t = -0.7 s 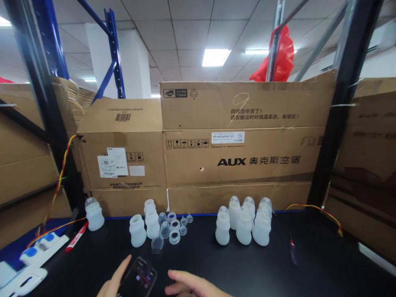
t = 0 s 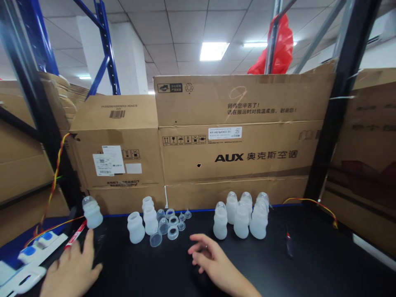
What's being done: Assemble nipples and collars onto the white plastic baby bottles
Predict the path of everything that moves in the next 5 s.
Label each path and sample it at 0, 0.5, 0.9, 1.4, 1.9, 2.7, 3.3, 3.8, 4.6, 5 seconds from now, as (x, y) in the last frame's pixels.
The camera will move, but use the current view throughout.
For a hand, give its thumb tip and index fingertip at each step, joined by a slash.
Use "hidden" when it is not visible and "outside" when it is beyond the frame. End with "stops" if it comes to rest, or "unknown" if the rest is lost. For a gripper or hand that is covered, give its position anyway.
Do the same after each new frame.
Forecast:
translucent bottle collar ring: (173, 233) (173, 233) (172, 233) (184, 247) (187, 254) (193, 250) (194, 243) (202, 233) (198, 242) (197, 236)
clear silicone nipple: (181, 225) (181, 225) (181, 225) (181, 225) (181, 225) (181, 225) (181, 225) (187, 230) (199, 241) (198, 235)
left hand: (109, 246)/(97, 226) (164, 225)/(167, 218) (170, 239)/(173, 230) (180, 243)/(184, 234) (157, 221)/(156, 215) (158, 232)/(157, 234) (170, 237)/(172, 235) (183, 224)/(187, 222) (195, 239)/(198, 234) (196, 235)/(196, 229)
right hand: (192, 256)/(192, 240) (208, 228)/(213, 217) (206, 231)/(209, 221) (198, 258)/(189, 240) (192, 268)/(191, 261) (197, 259)/(194, 238) (195, 248)/(195, 232) (209, 222)/(201, 229) (203, 228)/(192, 240) (201, 236)/(197, 224)

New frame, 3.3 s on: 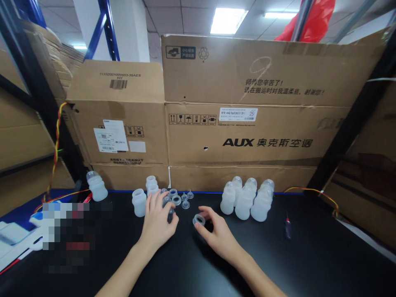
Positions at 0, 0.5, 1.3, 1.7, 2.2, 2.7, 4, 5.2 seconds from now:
translucent bottle collar ring: (199, 220) (207, 212) (204, 220) (203, 214) (200, 216) (196, 213) (205, 218) (201, 222)
clear silicone nipple: (186, 204) (192, 209) (204, 219) (203, 213) (200, 216) (197, 216) (204, 219) (201, 225)
left hand: (172, 213)/(175, 212) (186, 202)/(189, 201) (200, 216)/(202, 212) (200, 213)/(200, 208) (200, 214)/(198, 209) (197, 213)/(194, 210) (201, 220)/(204, 220) (202, 217)/(200, 224)
right hand: (197, 224)/(198, 210) (211, 203)/(203, 208) (208, 207)/(195, 217) (206, 215)/(200, 204) (201, 220)/(197, 209) (201, 215)/(197, 212) (203, 216)/(205, 207) (200, 218)/(199, 220)

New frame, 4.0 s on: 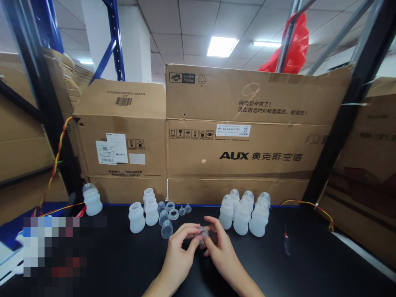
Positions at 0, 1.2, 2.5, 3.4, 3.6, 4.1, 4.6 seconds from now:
translucent bottle collar ring: (204, 233) (200, 238) (194, 238) (195, 240) (194, 241) (192, 240) (195, 237)
clear silicone nipple: (203, 234) (200, 241) (194, 235) stops
left hand: (200, 236)/(203, 236) (201, 232)/(199, 240) (200, 235)/(191, 237) (197, 239)/(190, 241) (195, 237)/(190, 241) (195, 234)/(189, 240) (198, 234)/(191, 237)
right hand: (202, 232)/(204, 221) (198, 234)/(198, 235) (199, 241)/(196, 234) (199, 243)/(197, 244) (198, 244)/(197, 244) (196, 247)/(196, 246) (198, 237)/(196, 236)

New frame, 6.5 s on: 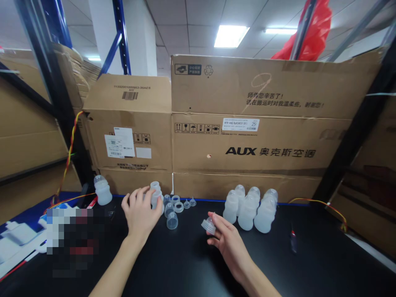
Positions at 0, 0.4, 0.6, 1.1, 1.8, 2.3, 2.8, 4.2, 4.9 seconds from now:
translucent bottle collar ring: (209, 227) (211, 228) (213, 228) (220, 221) (209, 227) (199, 217) (210, 226) stops
clear silicone nipple: (210, 222) (212, 223) (213, 223) (221, 218) (209, 223) (199, 210) (210, 219) (213, 221) (209, 221)
white plastic baby bottle: (157, 200) (157, 200) (164, 206) (208, 245) (209, 242) (199, 230) (210, 245) (201, 233) (206, 238)
left hand: (157, 197)/(155, 192) (162, 197)/(156, 193) (171, 204)/(168, 195) (211, 245)/(212, 232) (213, 240)/(213, 229) (202, 225)/(199, 214) (216, 252)/(216, 231) (209, 237)/(209, 220) (211, 250)/(207, 228)
right hand: (214, 216)/(208, 215) (216, 213)/(208, 214) (218, 213)/(209, 215) (225, 211)/(218, 211) (210, 226)/(205, 217) (211, 226)/(212, 208) (209, 232)/(211, 204) (208, 230)/(212, 214) (203, 232)/(204, 215)

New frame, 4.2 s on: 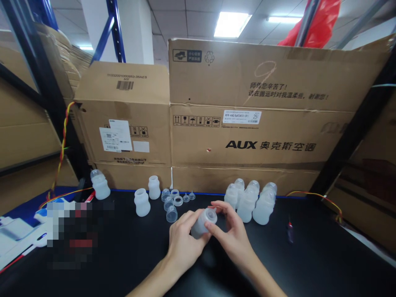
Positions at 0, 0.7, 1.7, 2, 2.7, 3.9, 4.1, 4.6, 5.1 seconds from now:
translucent bottle collar ring: (210, 216) (208, 217) (200, 206) (196, 211) (194, 214) (203, 212) (205, 207) (219, 189) (219, 189)
clear silicone nipple: (212, 214) (208, 213) (196, 201) (192, 207) (189, 211) (203, 207) (205, 202) (220, 184) (220, 184)
white plastic baby bottle: (201, 225) (206, 230) (211, 217) (208, 219) (207, 223) (203, 226) (203, 220) (217, 200) (217, 200)
clear dome bottle cap: (171, 214) (171, 214) (179, 197) (183, 202) (190, 211) (204, 208) (205, 203) (220, 185) (220, 185)
left hand: (209, 229)/(208, 213) (211, 241)/(207, 220) (175, 195)/(176, 192) (179, 202)/(181, 196) (189, 214)/(191, 204) (204, 225)/(200, 208) (204, 224)/(200, 206) (199, 232)/(205, 219) (180, 213)/(182, 206)
right hand: (208, 222)/(212, 206) (202, 224)/(204, 208) (204, 225)/(205, 212) (202, 231)/(204, 215) (202, 234)/(201, 216) (197, 233)/(199, 215) (203, 228)/(203, 210) (210, 224)/(212, 228) (209, 231)/(203, 216)

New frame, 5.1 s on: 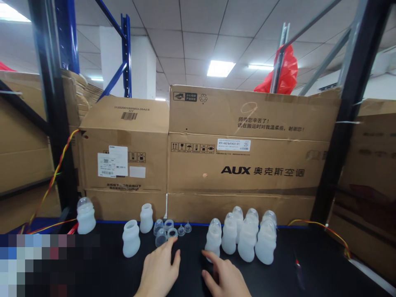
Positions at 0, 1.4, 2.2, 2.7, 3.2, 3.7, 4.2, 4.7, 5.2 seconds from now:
translucent bottle collar ring: (172, 234) (195, 257) (203, 248) (203, 249) (197, 256) (193, 261) (198, 268) (200, 265) (201, 264)
clear silicone nipple: (181, 230) (181, 230) (189, 243) (196, 254) (196, 257) (193, 260) (198, 270) (200, 267) (201, 266)
left hand: (175, 251)/(178, 242) (190, 246)/(194, 252) (187, 241)/(186, 224) (194, 250)/(194, 246) (197, 252)/(193, 246) (199, 259)/(194, 264) (202, 261)/(200, 266) (201, 258)/(201, 263) (203, 260)/(203, 263)
right hand: (208, 276)/(201, 254) (198, 264)/(194, 255) (206, 247)/(203, 251) (206, 249)/(202, 249) (202, 256)/(197, 253) (198, 265)/(193, 258) (199, 261)/(195, 259) (201, 259)/(197, 258) (202, 257)/(199, 259)

